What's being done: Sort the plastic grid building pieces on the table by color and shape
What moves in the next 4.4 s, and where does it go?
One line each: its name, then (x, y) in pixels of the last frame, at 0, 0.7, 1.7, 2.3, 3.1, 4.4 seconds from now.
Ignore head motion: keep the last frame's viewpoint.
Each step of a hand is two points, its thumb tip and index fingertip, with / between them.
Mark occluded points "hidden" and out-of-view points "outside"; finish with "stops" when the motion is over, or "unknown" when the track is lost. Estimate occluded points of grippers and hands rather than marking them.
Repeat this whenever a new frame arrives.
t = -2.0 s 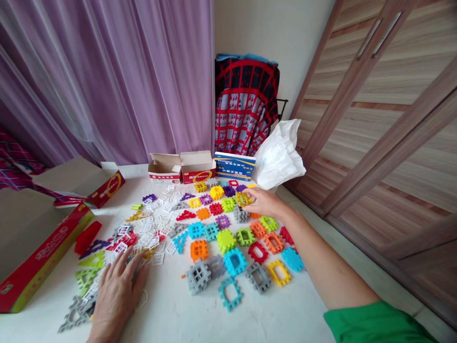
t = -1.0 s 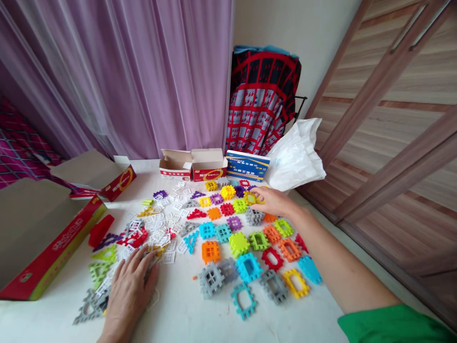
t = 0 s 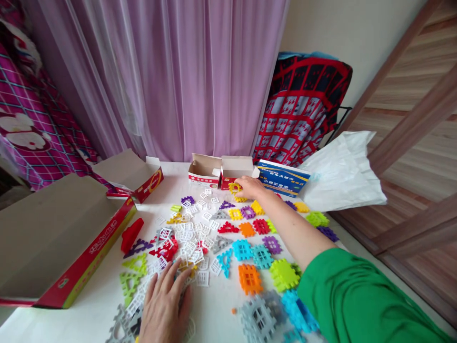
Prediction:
yellow square frame piece: (235, 188) (240, 194) (238, 194) (235, 186) (250, 197) (250, 197)
light blue triangle piece: (226, 261) (226, 261) (226, 261) (226, 261) (226, 261) (197, 248)
left hand: (183, 289)/(189, 271) (182, 291)/(188, 272) (182, 291)/(188, 272) (180, 290)/(186, 271) (169, 310)/(166, 277) (230, 279)/(226, 257)
right hand: (235, 196)/(234, 186) (246, 200)/(241, 190) (241, 198)/(237, 199) (234, 197)/(232, 196) (292, 253)/(279, 243) (323, 244)/(311, 238)

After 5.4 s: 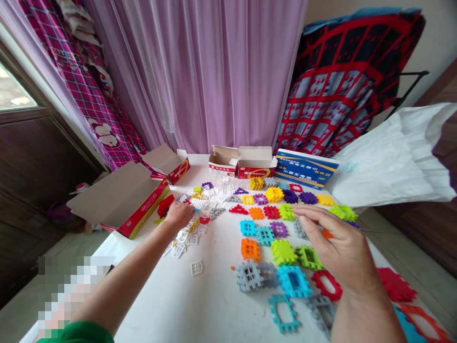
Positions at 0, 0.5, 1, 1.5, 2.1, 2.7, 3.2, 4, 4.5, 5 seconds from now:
light blue triangle piece: hidden hidden hidden (176, 223) (190, 223) (226, 235) (228, 240) stops
left hand: (194, 212)/(191, 215) (231, 231)/(230, 221) (225, 231)/(225, 226) (179, 224)/(178, 223) (192, 222)/(195, 220) (221, 235)/(223, 232) (223, 240)/(225, 236) (251, 237)/(252, 214) (245, 231)/(249, 212) (266, 248)/(264, 224)
right hand: (303, 221)/(293, 213) (298, 219)/(288, 215) (295, 221)/(285, 216) (289, 223)/(280, 217) (293, 222)/(283, 218) (300, 221)/(289, 216) (300, 220)/(289, 216) (306, 219)/(293, 214) (310, 219)/(297, 214) (314, 219)/(301, 214)

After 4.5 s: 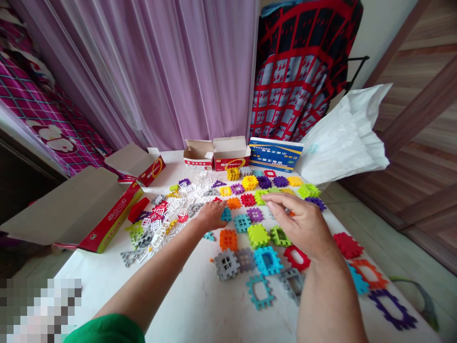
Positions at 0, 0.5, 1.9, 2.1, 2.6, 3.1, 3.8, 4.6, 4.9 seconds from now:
red triangle piece: hidden hidden hidden hidden hidden (154, 214) (155, 209) (210, 199) (215, 199)
left hand: (224, 223)/(227, 204) (243, 236)/(241, 213) (243, 232)/(248, 215) (243, 232)/(246, 216) (162, 201)/(160, 191) (153, 217)/(155, 212) (157, 214)/(158, 208) (212, 199)/(211, 199) (214, 198)/(215, 196)
right hand: (271, 203)/(261, 200) (274, 202)/(264, 199) (276, 202)/(266, 199) (275, 203)/(266, 199) (271, 206)/(264, 201) (260, 208)/(255, 204) (262, 207)/(256, 204) (267, 204)/(259, 202) (268, 203)/(260, 202)

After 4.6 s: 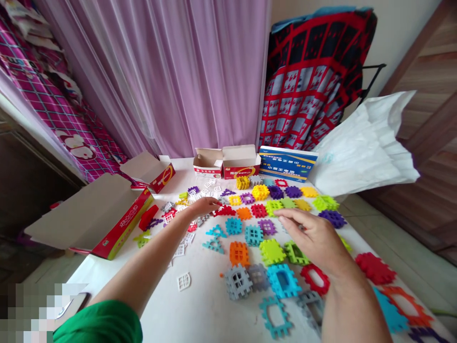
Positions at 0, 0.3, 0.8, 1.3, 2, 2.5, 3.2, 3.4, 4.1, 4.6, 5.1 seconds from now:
red triangle piece: (220, 208) (224, 208) (230, 209) (230, 209) (230, 210) (225, 209) stops
left hand: (221, 208)/(220, 207) (223, 206)/(224, 204) (231, 215)/(233, 203) (231, 214)/(232, 210) (230, 213)/(233, 211) (229, 222)/(231, 218) (234, 236)/(235, 219) (234, 236)/(235, 215) (231, 235)/(234, 218) (233, 235)/(236, 216) (187, 212)/(189, 207)
right hand: (283, 217)/(273, 215) (283, 216)/(274, 214) (282, 216)/(272, 214) (282, 217)/(272, 214) (284, 216)/(274, 214) (281, 217)/(272, 215) (282, 216)/(272, 214) (282, 217)/(272, 215) (283, 217)/(273, 214) (281, 218)/(272, 216) (273, 221)/(267, 218)

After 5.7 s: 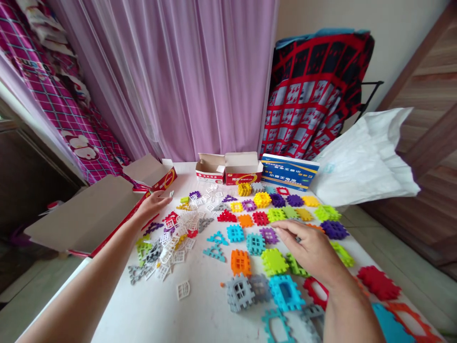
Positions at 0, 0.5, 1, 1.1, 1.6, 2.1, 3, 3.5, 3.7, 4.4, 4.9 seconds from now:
gray square frame piece: (166, 194) (190, 210) (237, 234) (240, 233) (253, 279) (258, 311) (369, 325) (326, 324) (324, 321) (330, 324) (323, 301)
left hand: (173, 199)/(168, 197) (188, 209)/(195, 210) (230, 226)/(236, 233) (231, 228)/(232, 231) (252, 282)/(241, 291) (256, 317)/(244, 321) (176, 269)/(180, 258) (177, 271)/(181, 263) stops
right hand: (278, 228)/(270, 227) (271, 231)/(261, 226) (241, 230)/(237, 235) (246, 229)/(242, 238) (262, 290)/(254, 256) (270, 339)/(255, 289) outside/(351, 295) outside/(314, 305) outside/(314, 303) outside/(329, 324) (336, 319)/(330, 312)

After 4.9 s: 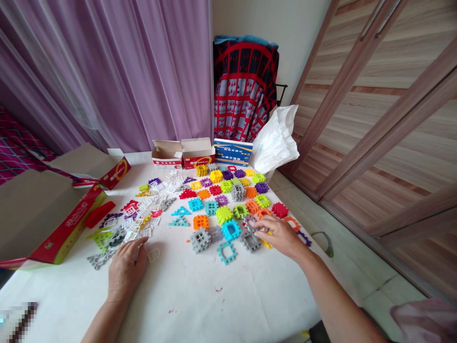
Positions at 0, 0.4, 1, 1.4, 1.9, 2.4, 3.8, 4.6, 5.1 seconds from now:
gray square frame piece: (249, 225) (232, 209) (237, 189) (238, 189) (238, 189) (249, 212) (215, 267) stops
stack of gray square frames: (251, 241) (251, 241) (251, 241) (251, 241) (251, 241) (251, 241) (251, 241) (253, 236) (256, 230)
right hand: (256, 232)/(254, 230) (236, 213)/(234, 212) (243, 191)/(242, 190) (245, 192)/(243, 190) (243, 191)/(242, 191) (255, 216)/(250, 216) (236, 260)/(233, 258) (254, 246)/(253, 227) (261, 234)/(254, 228)

